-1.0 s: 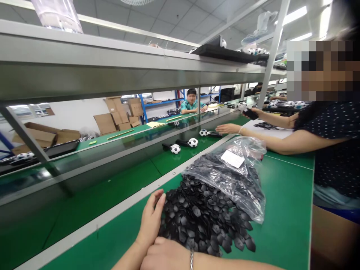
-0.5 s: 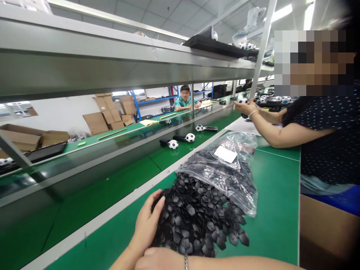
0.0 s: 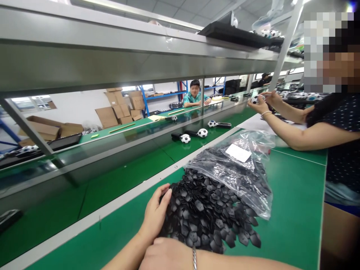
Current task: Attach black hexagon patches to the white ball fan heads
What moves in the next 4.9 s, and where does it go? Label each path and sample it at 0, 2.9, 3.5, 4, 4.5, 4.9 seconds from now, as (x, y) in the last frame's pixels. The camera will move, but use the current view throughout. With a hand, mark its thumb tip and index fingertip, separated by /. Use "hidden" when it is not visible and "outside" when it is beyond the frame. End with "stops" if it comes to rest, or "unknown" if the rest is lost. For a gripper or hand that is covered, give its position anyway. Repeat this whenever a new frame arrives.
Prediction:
soccer ball fan with black handle: hidden (40, 197) (138, 227) (147, 236) (143, 231) (142, 232)
black hexagon patch: hidden hidden hidden (150, 225) (144, 246) (142, 246)
left hand: (170, 191)/(170, 186) (57, 197)/(38, 186) (143, 251)/(144, 210) (155, 257)/(147, 211) (152, 248)/(145, 210) (153, 254)/(146, 209)

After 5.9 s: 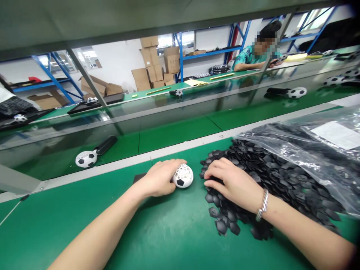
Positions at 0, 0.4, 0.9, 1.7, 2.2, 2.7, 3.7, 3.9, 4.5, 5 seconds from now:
soccer ball fan with black handle: (180, 176) (191, 184) (191, 185) (190, 178) (191, 178) (190, 177) (190, 181) stops
black hexagon patch: (180, 182) (190, 192) (189, 192) (186, 185) (186, 184) (186, 184) hidden hidden hidden hidden
black hexagon patch: hidden hidden (206, 181) (200, 186) (199, 187) (199, 185) (183, 189) stops
left hand: (173, 183)/(188, 164) (203, 210)/(198, 168) (200, 205)/(199, 171) (205, 197)/(197, 166) (204, 195)/(196, 166) (202, 192)/(197, 170) (188, 200)/(205, 177) (192, 201)/(206, 178) (198, 198)/(209, 178) (197, 200)/(207, 181)
right hand: (207, 181)/(207, 180) (210, 190)/(213, 189) (208, 181)/(205, 183) (205, 184)/(201, 189) (202, 184)/(204, 188) (201, 183)/(205, 185) (206, 190)/(205, 194) (204, 188)/(204, 194) (200, 188)/(200, 195) (198, 178)/(207, 183)

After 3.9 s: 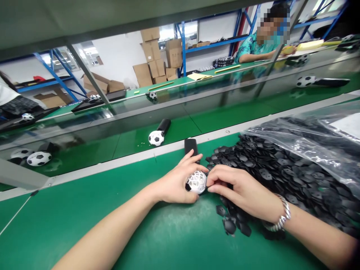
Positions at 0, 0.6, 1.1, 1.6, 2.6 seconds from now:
soccer ball fan with black handle: (196, 178) (196, 178) (197, 179) (188, 169) (195, 172)
black hexagon patch: (207, 188) (202, 189) (202, 190) (184, 180) (183, 180)
left hand: (197, 199)/(212, 175) (203, 196)/(215, 176) (202, 198)/(213, 178) (191, 190)/(197, 166) (193, 191)/(200, 165)
right hand: (210, 186)/(209, 192) (205, 186)/(206, 193) (204, 176)/(213, 180) (209, 176)/(209, 176) (208, 177)/(198, 179)

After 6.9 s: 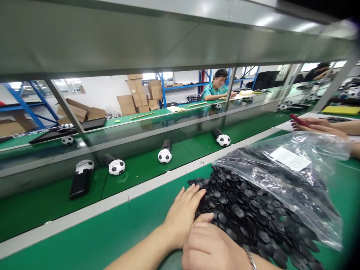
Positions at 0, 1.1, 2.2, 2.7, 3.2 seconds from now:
left hand: (213, 218)/(205, 191) (215, 216)/(203, 188) (225, 200)/(214, 176) (225, 208)/(220, 187) (231, 263)/(221, 211)
right hand: (185, 269)/outside (179, 262)/(181, 260) (252, 256)/(233, 205) (240, 231)/(228, 200) (244, 221)/(232, 204)

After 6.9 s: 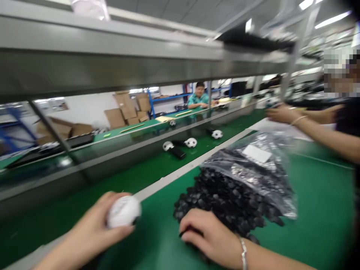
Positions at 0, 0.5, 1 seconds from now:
soccer ball fan with black handle: (124, 212) (172, 234) (173, 234)
black hexagon patch: hidden (180, 242) (173, 248)
left hand: (137, 216)/(135, 197) outside/(168, 209) (181, 263)/(172, 214)
right hand: (181, 233)/(180, 236) (182, 238)/(182, 242) (177, 243)/(175, 235)

